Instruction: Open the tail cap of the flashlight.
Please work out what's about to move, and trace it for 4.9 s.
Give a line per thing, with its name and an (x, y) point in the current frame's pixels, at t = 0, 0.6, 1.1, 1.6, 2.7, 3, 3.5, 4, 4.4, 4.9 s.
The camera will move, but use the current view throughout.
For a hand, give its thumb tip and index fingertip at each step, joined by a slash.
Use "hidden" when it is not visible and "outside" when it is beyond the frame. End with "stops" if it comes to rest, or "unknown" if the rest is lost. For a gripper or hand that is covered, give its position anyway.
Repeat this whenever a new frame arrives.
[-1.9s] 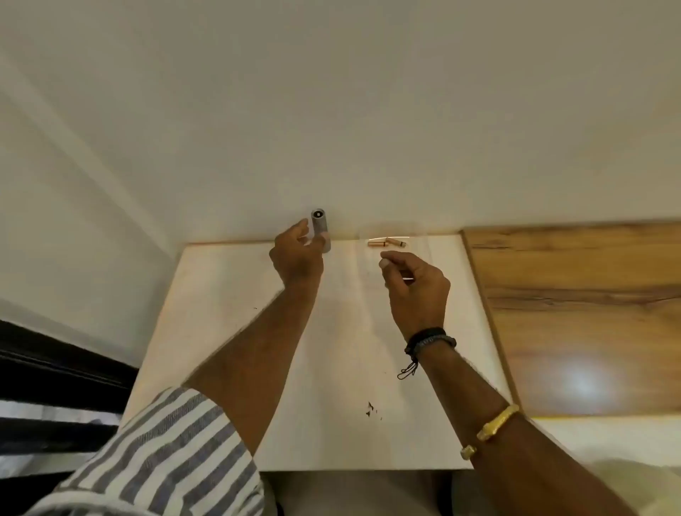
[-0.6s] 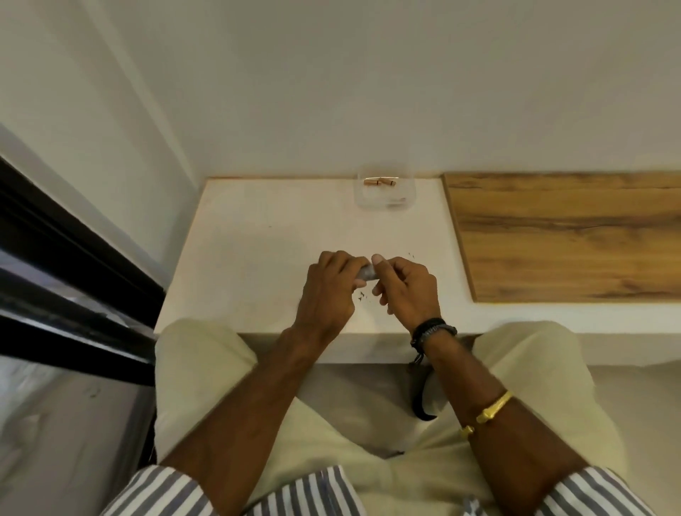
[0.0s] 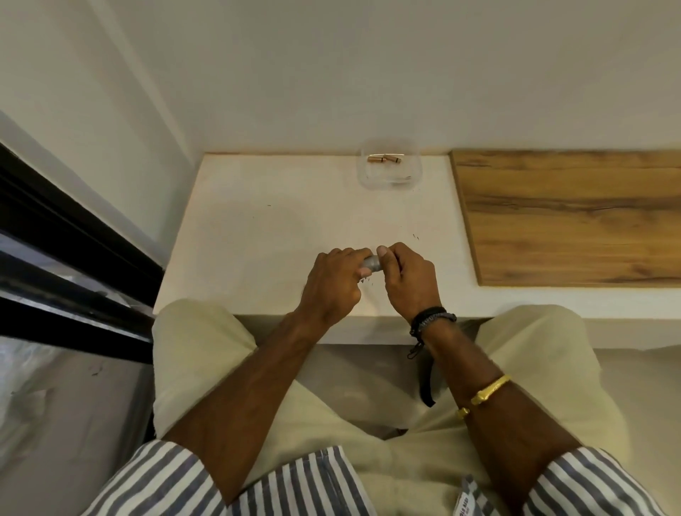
grey flashlight body: (368, 263) (383, 270) (370, 268) (366, 267) stops
left hand: (358, 272)/(367, 265) (374, 279)/(386, 270) (369, 270)/(370, 261) (363, 267)/(367, 260) (363, 269)/(364, 262) (366, 272)/(367, 263) (362, 271)/(364, 262) (364, 272)/(365, 262) stops
right hand: (384, 248)/(382, 265) (406, 254)/(406, 278) (390, 243)/(390, 283) (381, 248)/(384, 274) (384, 266)/(380, 258) (388, 251)/(386, 261) (383, 274)/(378, 253) (381, 274)/(375, 255) (381, 264)/(379, 259) (381, 264)/(381, 261)

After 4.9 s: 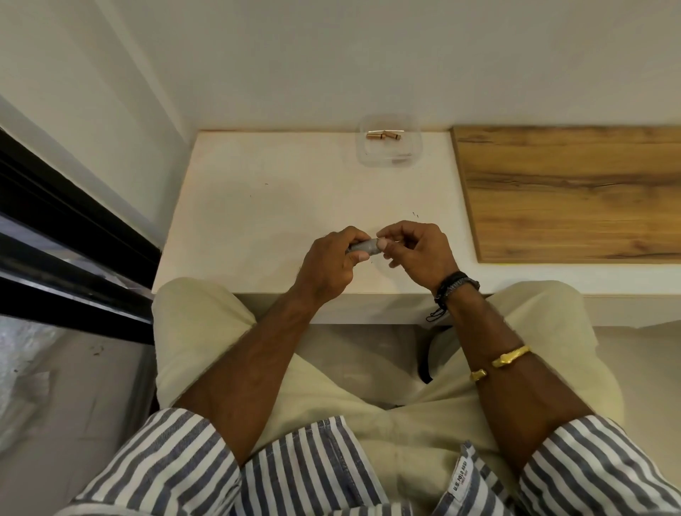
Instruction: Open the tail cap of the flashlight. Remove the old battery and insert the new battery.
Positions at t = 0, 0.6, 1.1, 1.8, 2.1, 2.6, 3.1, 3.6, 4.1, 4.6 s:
grey flashlight body: (364, 247) (358, 238) (356, 232) (359, 235) (369, 243) (369, 236) (337, 203) stops
grey flashlight tail cap: (382, 244) (397, 228) (419, 222) stops
black battery holder: hidden hidden hidden hidden hidden (386, 246) (394, 219) (394, 218) (375, 230) (367, 242)
left hand: (366, 252)/(366, 243) (362, 246)/(360, 228) (359, 240)/(358, 223) (359, 244)/(363, 226) (345, 245)/(372, 228) (349, 233)/(370, 225) (336, 211)/(337, 198) (337, 212)/(332, 196) (343, 214)/(343, 204) (361, 248)/(363, 235)
right hand: (381, 241)/(381, 238) (394, 229)/(397, 216) (416, 223)/(422, 218) (416, 225)/(421, 217) (385, 234)/(371, 234) (385, 239)/(376, 235) (403, 224)/(399, 223) (402, 224)/(402, 225) (387, 230)/(384, 225) (381, 235)/(376, 226)

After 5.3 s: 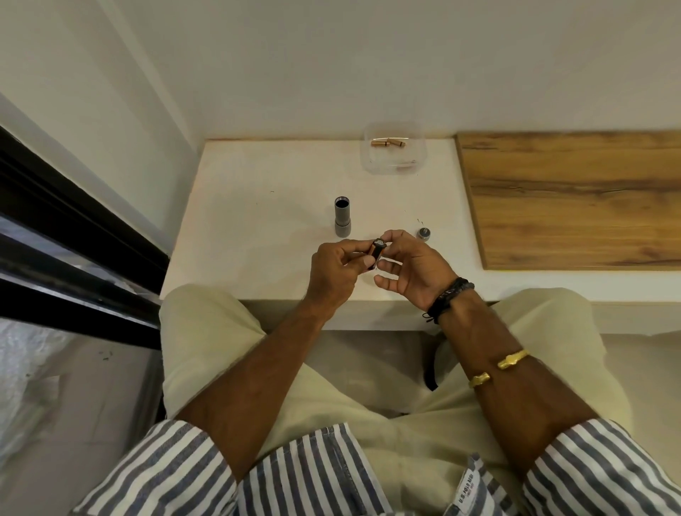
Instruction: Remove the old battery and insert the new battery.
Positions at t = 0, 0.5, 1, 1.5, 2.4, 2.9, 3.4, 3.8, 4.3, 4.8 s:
black battery holder: (376, 252) (374, 245) (370, 248) (375, 253) (367, 253) (366, 258) (370, 258) (370, 258) (367, 251) (361, 249)
silver and orange battery: hidden hidden (418, 225) (435, 234) stops
gold battery: hidden hidden hidden (374, 247) (368, 250) (368, 256) (373, 256) (372, 257) (384, 247) (396, 238)
left hand: (368, 255)/(370, 240) (370, 249)/(370, 237) (368, 251)/(368, 244) (377, 258)/(376, 251) (364, 243)/(370, 250) (366, 247)/(368, 253) (366, 254)/(368, 254) (364, 254)/(365, 255) (362, 251)/(364, 251) (359, 248)/(362, 243)
right hand: (382, 253)/(380, 243) (383, 244)/(383, 236) (421, 236)/(426, 228) (439, 236)/(440, 234) (379, 245)/(377, 230) (368, 261)/(367, 244) (368, 262)/(371, 248) (361, 264)/(371, 241) (369, 258)/(366, 253) (397, 248)/(400, 237)

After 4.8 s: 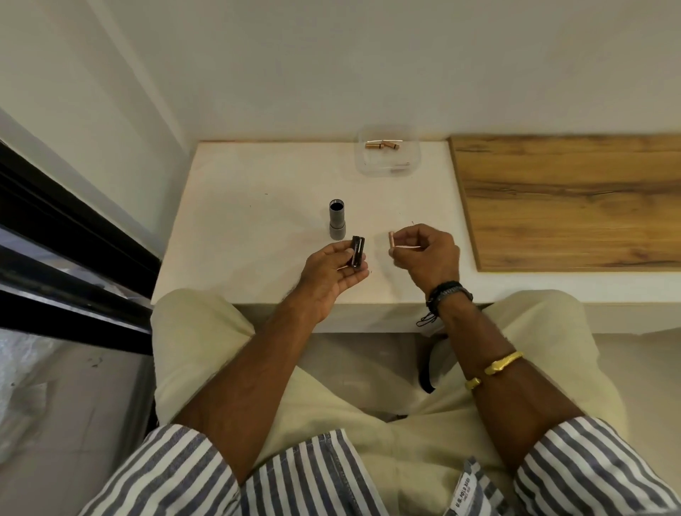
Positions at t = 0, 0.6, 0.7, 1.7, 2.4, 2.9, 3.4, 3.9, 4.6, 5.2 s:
black battery holder: (356, 252) (353, 257) (353, 255) (364, 253) (365, 256) (366, 258) (367, 261) (361, 249) (354, 246) (364, 239)
gold battery: (392, 241) (430, 237) (430, 238) hidden (432, 241) stops
black and copper battery: hidden hidden hidden (363, 256) (364, 259) hidden hidden hidden (430, 227) (438, 240)
left hand: (354, 252)/(357, 247) (348, 250)/(370, 255) (350, 250)/(371, 252) (357, 246)/(375, 255) (360, 252)/(367, 260) (361, 254)/(365, 261) (362, 253)/(365, 264) (355, 248)/(362, 253) (349, 247)/(358, 251) (359, 240)/(370, 244)
right hand: (392, 251)/(395, 240) (430, 237)/(435, 237) (429, 238)/(435, 238) (381, 239)/(375, 237) (364, 260)/(369, 237) (360, 263)/(362, 245) (357, 263)/(365, 253) (358, 259)/(359, 248) (429, 237)/(432, 231) (441, 241)/(442, 240)

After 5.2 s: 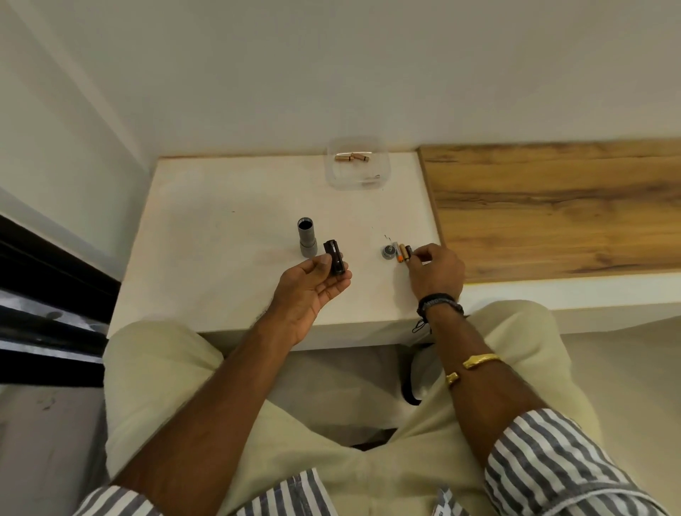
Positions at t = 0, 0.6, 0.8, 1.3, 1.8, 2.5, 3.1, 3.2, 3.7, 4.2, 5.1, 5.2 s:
black battery holder: (334, 257) (302, 165) (297, 164) (295, 177) (306, 214) (326, 250) (316, 228) (302, 212) (281, 197) (285, 196) (306, 240) (308, 242)
copper-gold battery: (343, 159) (343, 159) (343, 159) (340, 154) (332, 184) (329, 243) (317, 226) (299, 206) hidden hidden hidden hidden
copper-gold battery: (360, 157) (360, 157) (360, 157) (360, 157) (360, 157) (360, 157) (360, 157) (360, 157) (357, 153) (353, 155) (313, 240) (312, 243)
left hand: (329, 259)/(340, 261) (296, 164)/(306, 171) (290, 163)/(300, 170) (286, 175)/(299, 179) (300, 215)/(302, 201) (323, 250)/(324, 234) (317, 230)/(315, 213) (300, 213)/(299, 199) (274, 200)/(283, 191) (276, 196)/(283, 179) (300, 240)/(304, 224) (301, 242)/(304, 225)
right hand: (413, 254)/(414, 253) (360, 155)/(354, 152) (355, 154)/(346, 150) (355, 153)/(351, 155) (345, 194)/(342, 183) (339, 252)/(331, 245) (345, 222)/(345, 216) (357, 198)/(358, 194) (370, 154)/(366, 149) (356, 154)/(360, 156) (329, 246)/(321, 234) (326, 252)/(318, 238)

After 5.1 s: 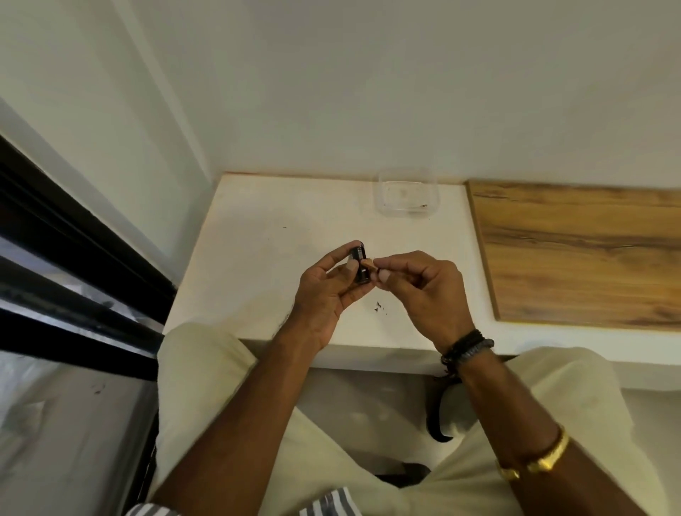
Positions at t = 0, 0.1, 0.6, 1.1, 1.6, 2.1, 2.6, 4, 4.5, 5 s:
black battery holder: (361, 264) (363, 267) (386, 289) (346, 232) (335, 236) (340, 238) (346, 244) (390, 294) (382, 290) (385, 291)
copper-gold battery: (369, 265) (368, 268) (386, 289) (339, 227) hidden hidden hidden hidden hidden hidden
dark and gold battery: (418, 207) (418, 207) (418, 207) (417, 206) (416, 206) (410, 198) (403, 189) (400, 285) (386, 292) (390, 287)
left hand: (356, 264)/(359, 249) (357, 266)/(360, 250) (377, 281)/(385, 270) (342, 231)/(344, 221) (328, 233)/(336, 228) (332, 237)/(337, 223) (341, 243)/(346, 229) (382, 298)/(389, 285) (377, 294)/(381, 276) (374, 295)/(379, 279)
right hand: (384, 272)/(377, 260) (381, 278)/(375, 264) (388, 268)/(385, 265) (420, 209)/(421, 204) (422, 193)/(417, 194) (418, 201)/(412, 200) (406, 192)/(405, 191) (400, 286)/(407, 277) (392, 288)/(391, 279) (388, 296)/(399, 265)

